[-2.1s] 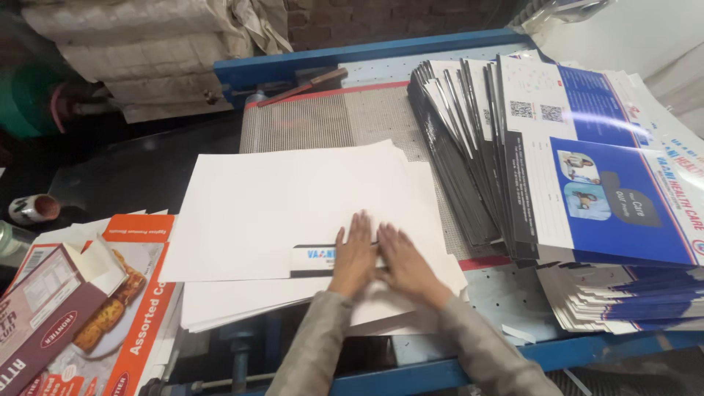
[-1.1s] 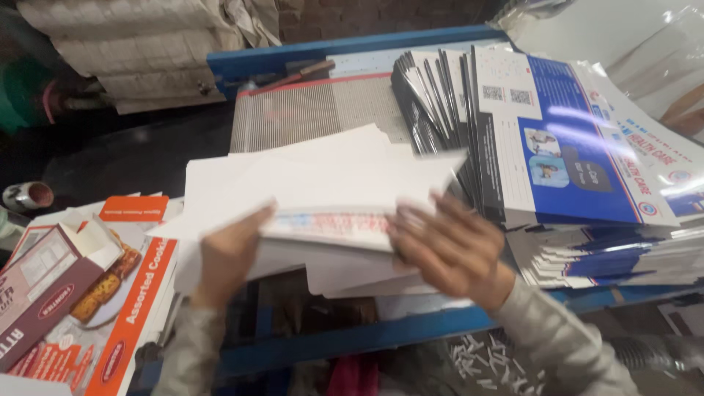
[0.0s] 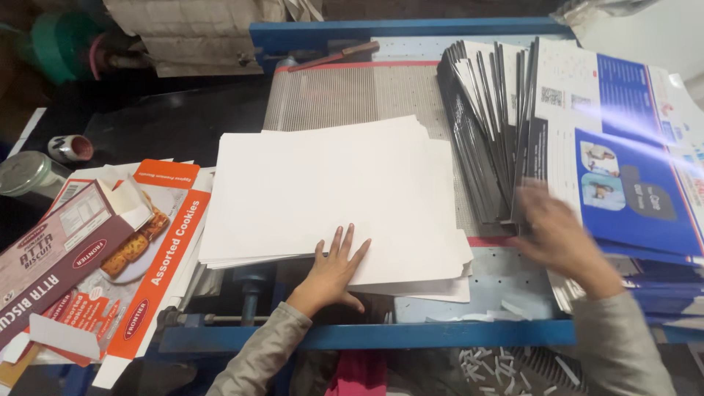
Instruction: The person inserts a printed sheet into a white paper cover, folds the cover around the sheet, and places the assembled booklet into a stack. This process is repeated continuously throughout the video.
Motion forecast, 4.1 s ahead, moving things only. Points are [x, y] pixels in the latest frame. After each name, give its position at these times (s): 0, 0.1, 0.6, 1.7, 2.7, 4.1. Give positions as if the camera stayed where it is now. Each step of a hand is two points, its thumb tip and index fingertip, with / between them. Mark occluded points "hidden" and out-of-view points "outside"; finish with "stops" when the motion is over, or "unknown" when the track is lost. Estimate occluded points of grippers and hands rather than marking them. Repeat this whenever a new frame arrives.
blue and white printed paper folder: [328, 196] [325, 197] [319, 194] [321, 184] [339, 144] [332, 141]
left hand: [361, 315]/[368, 239] [361, 313]/[368, 240] [356, 257]/[355, 244] [388, 216]/[382, 193] [294, 189]/[290, 170] [320, 236]/[320, 222]
right hand: [513, 246]/[518, 192] [465, 276]/[455, 213] [445, 233]/[438, 231] [411, 191]/[412, 160] [378, 241]/[366, 235] [335, 226]/[336, 220]

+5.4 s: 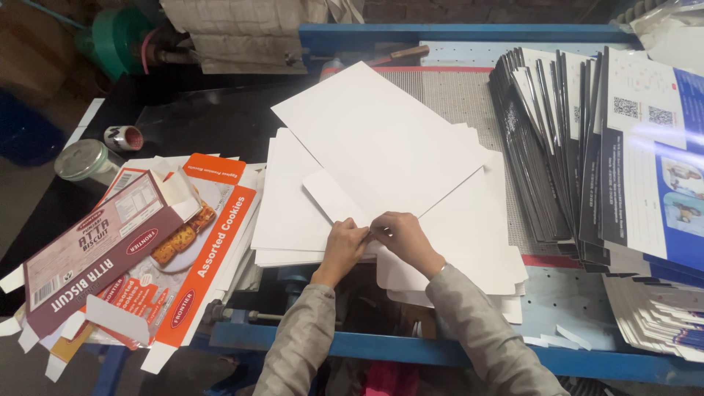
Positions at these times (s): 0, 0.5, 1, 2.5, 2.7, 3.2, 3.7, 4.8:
blue and white printed paper folder: [376, 148] [376, 149] [362, 185] [365, 182] [359, 185] [361, 189] [360, 179] [401, 195]
left hand: [371, 235]/[368, 233] [380, 234]/[374, 230] [438, 247]/[430, 248] [385, 230]/[385, 207] [395, 234]/[385, 207] [402, 248]/[402, 215] [442, 225]/[435, 198] [457, 276]/[460, 259]
right hand: [374, 232]/[374, 228] [429, 290]/[425, 286] [439, 251]/[445, 248] [468, 236]/[474, 240] [467, 234]/[474, 236] [362, 227]/[372, 197] [443, 193]/[455, 168] [472, 282]/[468, 267]

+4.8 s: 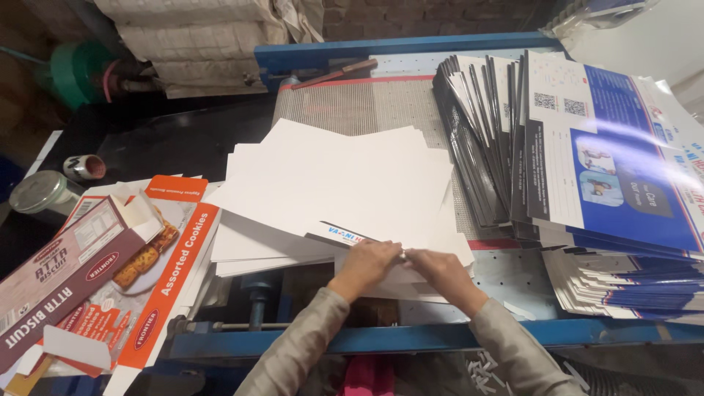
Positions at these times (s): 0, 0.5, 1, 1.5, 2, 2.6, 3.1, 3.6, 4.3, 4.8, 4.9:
blue and white printed paper folder: [336, 189] [330, 198] [323, 203] [466, 80] [614, 147] [597, 145] stops
blue and white printed paper folder: hidden hidden hidden [320, 198] [320, 198] [320, 190] [325, 190] [320, 182] [327, 170] [326, 183] [327, 187]
left hand: [399, 261]/[401, 245] [405, 242]/[387, 240] [331, 237]/[336, 229] [304, 77]/[319, 74] [466, 244]/[453, 189] [372, 296]/[372, 236] [352, 244]/[352, 236] [356, 228]/[344, 202] [402, 204]/[395, 182] [337, 242]/[331, 214] [331, 242]/[331, 221]
right hand: [413, 265]/[408, 252] [403, 247]/[400, 244] [439, 201]/[435, 206] [432, 243]/[412, 193] [594, 221]/[579, 194] [487, 267]/[477, 224] [452, 223]/[449, 221] [356, 215]/[356, 188] [414, 195]/[415, 168] [424, 246]/[440, 221] [429, 253]/[440, 232]

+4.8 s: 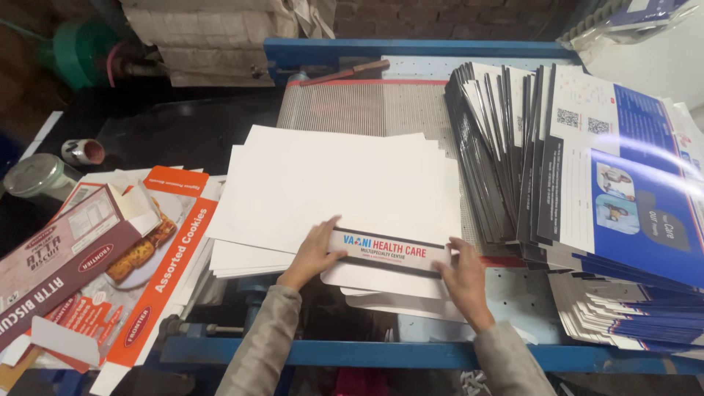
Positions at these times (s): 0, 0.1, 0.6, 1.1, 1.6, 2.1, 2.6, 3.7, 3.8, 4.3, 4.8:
blue and white printed paper folder: [339, 196] [340, 201] [373, 170] [355, 161] [351, 153] [334, 161] [330, 157] [332, 171] [336, 170] [317, 192] [310, 184]
left hand: [344, 251]/[339, 222] [337, 251]/[339, 229] [318, 230]/[325, 206] [327, 248]/[323, 238] [318, 261]/[310, 225] [327, 247]/[331, 240] [325, 247]/[329, 242] [342, 244]/[339, 238] [356, 247]/[352, 243] [392, 247]/[382, 238] [352, 227]/[344, 200]
right hand: [434, 263]/[452, 237] [439, 271]/[451, 249] [352, 260]/[346, 256] [336, 244]/[338, 241] [343, 247]/[341, 236] [331, 243]/[329, 236] [325, 243]/[324, 239] [377, 274]/[377, 265] [377, 260]/[377, 252] [411, 254]/[415, 253] [420, 237]/[425, 228]

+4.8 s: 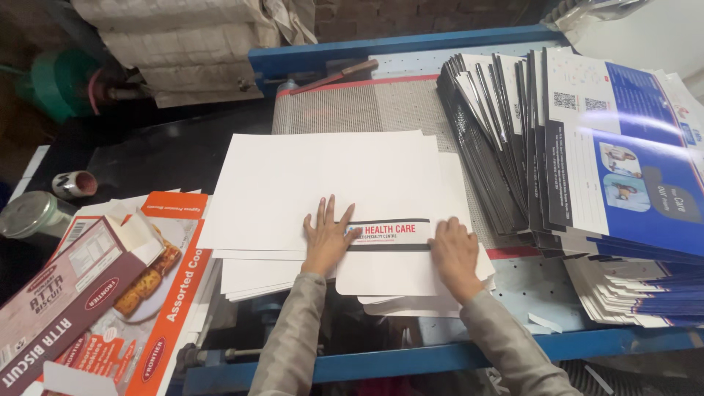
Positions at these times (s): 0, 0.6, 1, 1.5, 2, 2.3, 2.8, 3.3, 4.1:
blue and white printed paper folder: [319, 192] [323, 188] [325, 190] [325, 184] [340, 223] [346, 232] [384, 73] [694, 138] [651, 151]
blue and white printed paper folder: hidden hidden hidden hidden hidden hidden [387, 265] [387, 265] [360, 221]
left hand: [362, 231]/[352, 204] [366, 230]/[363, 206] [415, 240]/[415, 208] [396, 222]/[385, 192] [360, 279]/[343, 239] [371, 303]/[386, 279] [296, 136]/[302, 141] [520, 201]/[487, 176] [375, 320]/[395, 260]
right hand: [433, 234]/[436, 225] [389, 201]/[408, 174] [401, 199]/[417, 175] [392, 223]/[403, 190] [408, 322]/[397, 282] [423, 321]/[412, 301] [468, 306]/[468, 277] [636, 215]/[619, 183] [455, 329]/[445, 267]

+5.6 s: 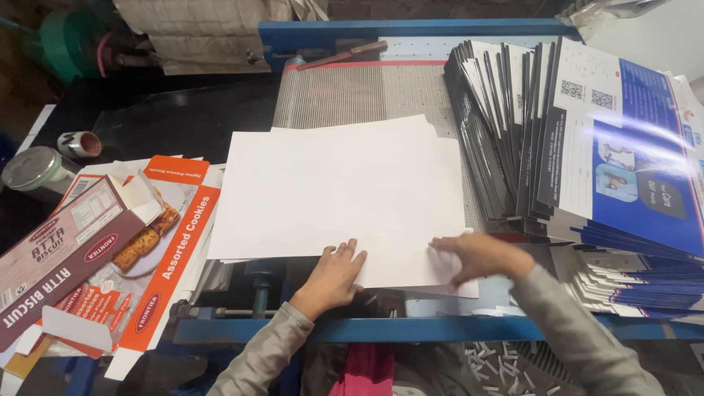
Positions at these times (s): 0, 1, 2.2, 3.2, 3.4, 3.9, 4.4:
blue and white printed paper folder: [336, 196] [329, 192] [330, 183] [324, 143] [320, 142] [316, 137] [308, 142]
left hand: [363, 294]/[363, 251] [357, 230]/[353, 212] [341, 237]/[334, 218] [302, 230]/[301, 222] [304, 234]/[288, 222] [309, 244]/[304, 216] [307, 234]/[313, 224]
right hand: [452, 287]/[430, 242] [378, 228]/[375, 208] [438, 219]/[455, 201] [314, 228]/[311, 224] [309, 228]/[312, 217] [324, 225]/[321, 220] [317, 226]/[312, 217]

